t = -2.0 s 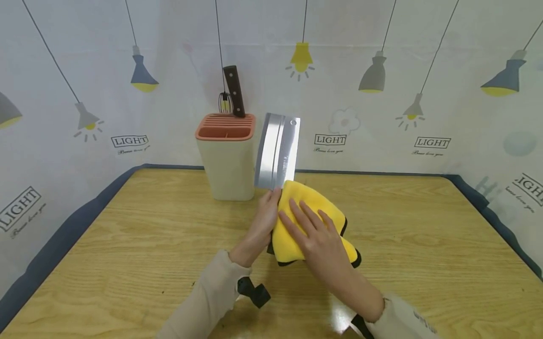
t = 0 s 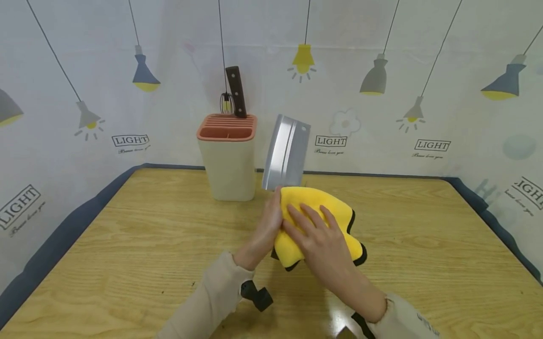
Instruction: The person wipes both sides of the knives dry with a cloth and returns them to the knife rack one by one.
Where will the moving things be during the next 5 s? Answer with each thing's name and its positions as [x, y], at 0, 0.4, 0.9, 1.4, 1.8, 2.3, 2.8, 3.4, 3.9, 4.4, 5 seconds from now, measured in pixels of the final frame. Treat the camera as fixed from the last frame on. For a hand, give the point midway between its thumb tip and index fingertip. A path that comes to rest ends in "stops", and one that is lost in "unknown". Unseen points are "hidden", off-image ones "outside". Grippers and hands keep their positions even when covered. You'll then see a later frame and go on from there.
yellow cloth with black trim: [317, 226] [322, 219] [321, 215] [318, 216] [316, 222] [311, 238] [311, 251] [317, 259] [320, 257] [321, 239] [325, 223]
right hand: [292, 224] [295, 218] [299, 215] [299, 219] [298, 225] [292, 238] [292, 255] [292, 261] [293, 253] [295, 239] [299, 222]

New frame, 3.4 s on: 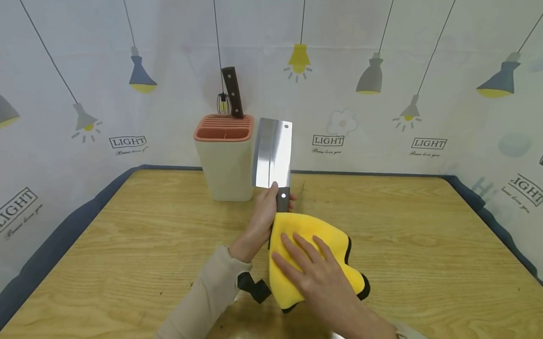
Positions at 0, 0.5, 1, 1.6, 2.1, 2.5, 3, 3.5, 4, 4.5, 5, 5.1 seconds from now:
steel cleaver with dark handle: [274, 170] [275, 170] [280, 172] [289, 172] [287, 171] [284, 173] [279, 172] [278, 173] [277, 174] [277, 176] [273, 177] [277, 181]
yellow cloth with black trim: [314, 258] [316, 256] [318, 238] [322, 222] [319, 219] [318, 224] [312, 242] [315, 258] [316, 264] [321, 260] [324, 252] [327, 245]
left hand: [282, 186] [282, 185] [283, 191] [288, 193] [291, 193] [290, 195] [285, 191] [286, 189] [284, 189] [283, 191] [279, 196] [281, 200]
right hand: [288, 260] [290, 253] [292, 238] [296, 222] [299, 222] [298, 226] [294, 238] [294, 256] [295, 260] [300, 258] [304, 249] [306, 241]

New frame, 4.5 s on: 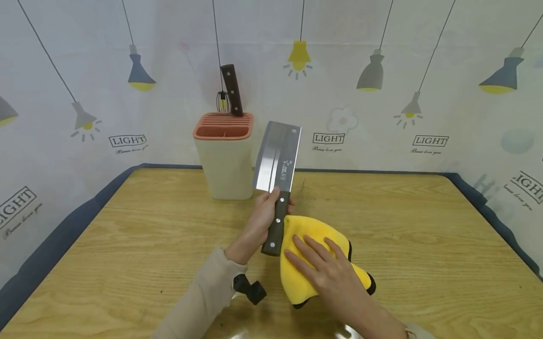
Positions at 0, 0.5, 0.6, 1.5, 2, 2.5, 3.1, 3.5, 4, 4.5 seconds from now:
steel cleaver with dark handle: [277, 174] [273, 176] [277, 180] [302, 178] [299, 169] [291, 200] [297, 211] [295, 212] [282, 215] [282, 218]
yellow cloth with black trim: [321, 259] [324, 251] [327, 244] [319, 217] [325, 208] [341, 190] [352, 183] [347, 190] [324, 203] [323, 201]
left hand: [283, 190] [279, 195] [281, 198] [297, 226] [294, 231] [291, 238] [288, 245] stops
right hand: [300, 257] [304, 248] [306, 240] [297, 226] [304, 216] [320, 198] [330, 186] [321, 191] [301, 207] [300, 206]

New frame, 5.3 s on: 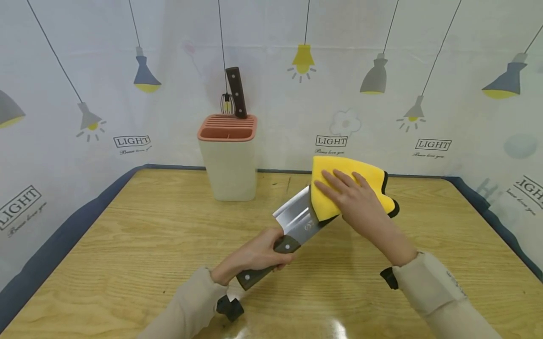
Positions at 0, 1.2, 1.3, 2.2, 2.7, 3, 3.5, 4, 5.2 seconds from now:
steel cleaver with dark handle: [300, 216] [286, 206] [285, 205] [283, 206] [286, 203] [293, 199] [301, 200] [304, 199] [281, 183]
yellow cloth with black trim: [351, 189] [369, 207] [366, 210] [355, 237] stops
left hand: [292, 250] [278, 242] [277, 241] [277, 240] [283, 237] [288, 238] [297, 243] [288, 226] [291, 164]
right hand: [328, 191] [350, 202] [348, 206] [333, 243] [307, 222] [289, 218] [290, 214] [296, 210] [286, 182]

